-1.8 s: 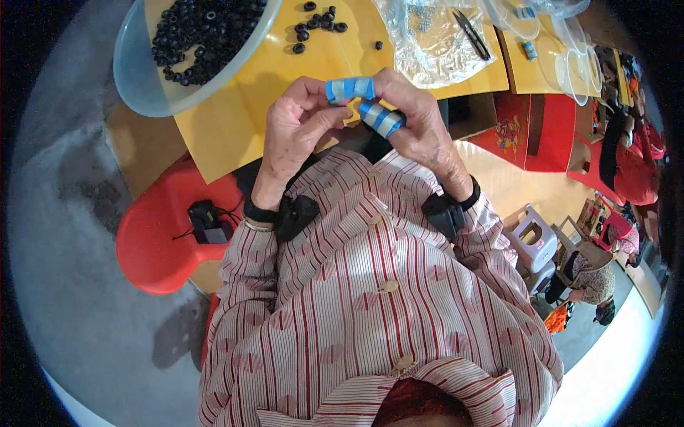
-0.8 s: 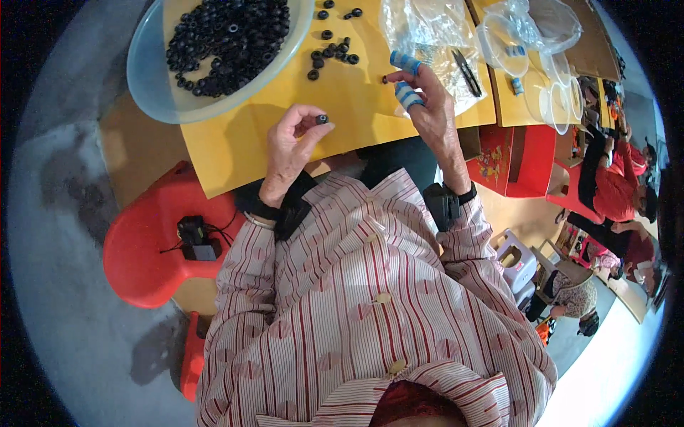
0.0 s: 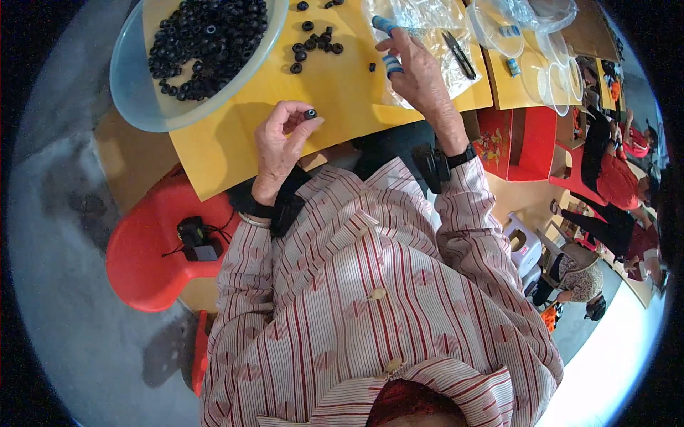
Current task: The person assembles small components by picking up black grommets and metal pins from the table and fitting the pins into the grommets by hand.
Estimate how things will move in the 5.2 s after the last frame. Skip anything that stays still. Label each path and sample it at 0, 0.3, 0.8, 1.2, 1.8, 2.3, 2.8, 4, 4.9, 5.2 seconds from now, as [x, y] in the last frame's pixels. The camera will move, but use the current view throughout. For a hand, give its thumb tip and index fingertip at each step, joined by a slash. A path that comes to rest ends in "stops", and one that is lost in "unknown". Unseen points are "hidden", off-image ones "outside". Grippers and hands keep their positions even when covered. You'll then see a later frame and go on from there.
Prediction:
black round grommet: [310, 114] [310, 113] [311, 112] [308, 109] [319, 99] [319, 100] [335, 112] [352, 119] [349, 127] [349, 128]
small black plug: [372, 67] hidden hidden hidden [344, 107] [341, 113] [356, 110] [365, 118] [362, 126] [362, 127]
left hand: [317, 120]/[309, 112] [317, 120]/[308, 111] [316, 119]/[308, 110] [316, 117]/[308, 107] [330, 109]/[317, 96] [327, 108]/[319, 96] [342, 122]/[332, 104] [364, 130]/[354, 115] [350, 135]/[345, 121] [348, 135]/[348, 122]
right hand: [397, 66]/[385, 35] [389, 72]/[378, 47] [379, 69]/[373, 45] [367, 83]/[360, 59] [347, 113]/[345, 84] [352, 116]/[346, 84] [366, 110]/[361, 78] [371, 119]/[368, 83] [372, 128]/[372, 94] [369, 131]/[371, 96]

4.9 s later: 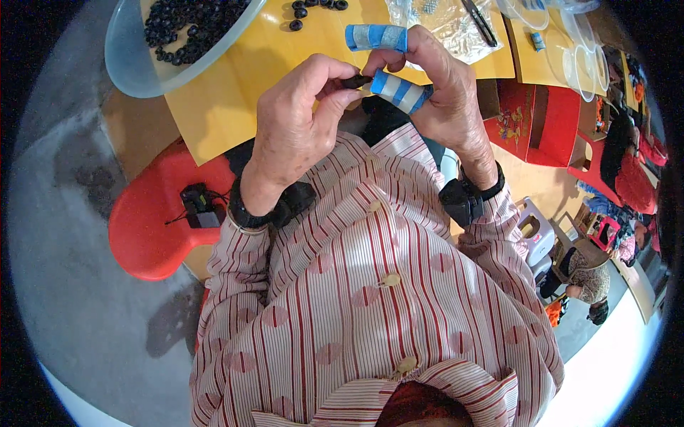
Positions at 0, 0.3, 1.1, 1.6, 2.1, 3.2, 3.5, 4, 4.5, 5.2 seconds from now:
black round grommet: [349, 82] [349, 83] [356, 92] [360, 98] hidden hidden hidden [345, 106] [345, 101] [342, 102]
left hand: [351, 91]/[344, 75] [348, 91]/[348, 75] [340, 94]/[351, 83] [344, 97]/[356, 84] [343, 107]/[362, 93] [335, 120]/[354, 103] [337, 119]/[354, 105] [327, 112]/[333, 87] [323, 96]/[324, 75] [335, 98]/[337, 79]
right hand: [377, 85]/[375, 44] [374, 88]/[374, 47] [363, 93]/[364, 44] [359, 123]/[355, 84] [356, 126]/[349, 92] [352, 131]/[335, 108] [356, 130]/[337, 109] [340, 138]/[335, 98] stops

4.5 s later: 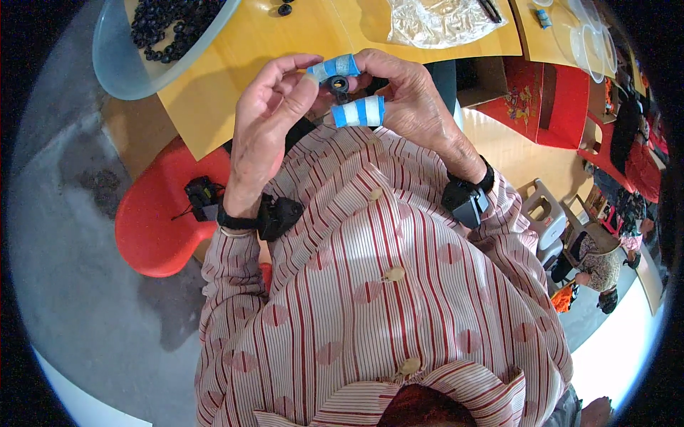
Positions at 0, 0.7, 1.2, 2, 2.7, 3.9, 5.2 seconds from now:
left hand: [313, 81]/[315, 59] [327, 82]/[329, 62] [341, 90]/[336, 70] [340, 91]/[333, 71] [363, 131]/[342, 69] [328, 116]/[355, 97] [344, 139]/[329, 74]
right hand: [334, 121]/[330, 76] [334, 119]/[328, 79] [342, 117]/[339, 80] [339, 117]/[339, 79] [342, 122]/[334, 83] [344, 129]/[334, 97] [342, 115]/[339, 88]

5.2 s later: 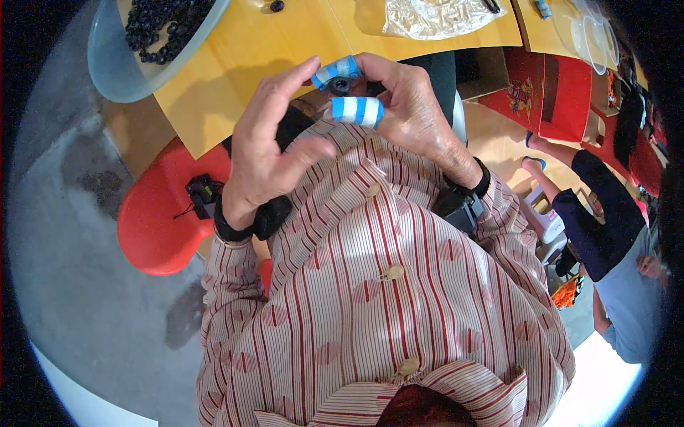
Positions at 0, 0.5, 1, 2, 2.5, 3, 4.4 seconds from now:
black round grommet: [277, 6] [277, 6] [277, 6] [277, 6] [277, 6] [277, 6] [307, 37]
left hand: [338, 135]/[320, 69] [362, 129]/[332, 59] [365, 135]/[333, 60] [355, 124]/[325, 53] [291, 96]/[290, 74] [282, 71]/[280, 58] [302, 48]/[304, 38]
right hand: [337, 111]/[333, 83] [345, 111]/[339, 81] [335, 121]/[330, 83] [346, 103]/[341, 65] [480, 49]/[481, 36] [488, 77]/[497, 66] [463, 36]/[467, 15]

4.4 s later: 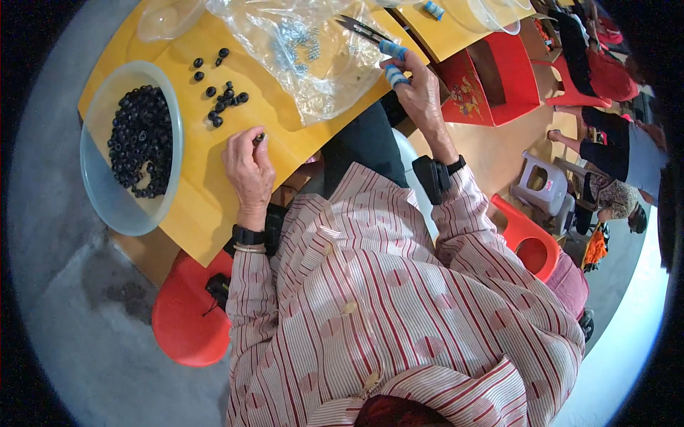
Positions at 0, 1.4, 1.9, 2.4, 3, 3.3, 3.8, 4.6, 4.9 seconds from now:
black round grommet: [259, 139] [257, 134] [257, 135] [257, 135] [251, 137] [228, 155] [217, 192] [240, 185] [234, 183]
small metal spring pin: hidden hidden hidden hidden hidden hidden [293, 126] [270, 156] [267, 148]
left hand: [262, 140]/[261, 131] [265, 138]/[263, 128] [266, 139]/[263, 127] [266, 138]/[263, 127] [262, 139]/[257, 127] [255, 144]/[248, 127] [234, 168]/[251, 141] [264, 160]/[267, 140] [252, 156]/[264, 142]
right hand: [392, 71]/[387, 49] [372, 62]/[365, 40] [368, 60]/[361, 44] [361, 43]/[359, 22] [358, 58]/[348, 33] [342, 81]/[322, 53] [309, 119]/[284, 93] [298, 152]/[254, 137] [302, 152]/[261, 133]

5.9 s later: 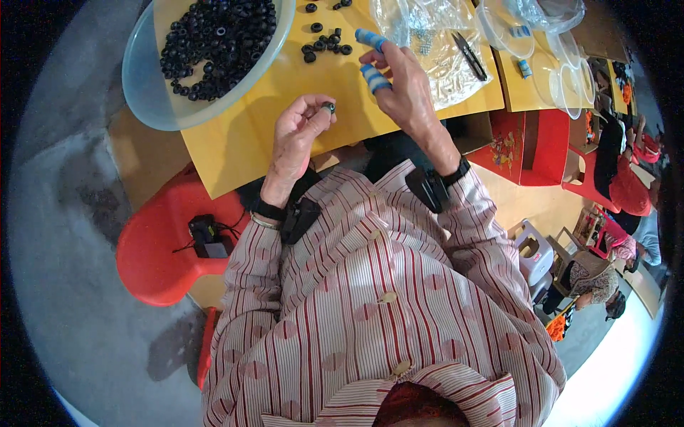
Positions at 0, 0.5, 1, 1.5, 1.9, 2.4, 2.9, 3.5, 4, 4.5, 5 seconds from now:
black round grommet: [328, 108] [327, 106] [326, 105] [324, 93] [333, 108] [349, 138] [382, 195] [387, 206] [387, 205] [390, 214] [392, 214]
small black plug: [338, 32] [338, 32] hidden hidden hidden [368, 188] [421, 228] [417, 239] [409, 230] stops
left hand: [328, 114]/[331, 102] [324, 111]/[329, 101] [325, 108]/[328, 99] [324, 100]/[325, 90] [331, 108]/[331, 98] [349, 147]/[348, 128] [377, 208]/[378, 184] [387, 218]/[386, 196] [388, 217]/[387, 195] [388, 215]/[388, 201] [379, 208]/[392, 207]
right hand: [371, 72]/[361, 41] [364, 35]/[341, 14] [367, 38]/[353, 15] [368, 111]/[366, 80] [356, 146]/[351, 120] [371, 173]/[384, 135] [428, 211]/[444, 153] [425, 213]/[442, 176] [414, 208]/[424, 173] [415, 206]/[424, 193] [411, 205]/[425, 190]

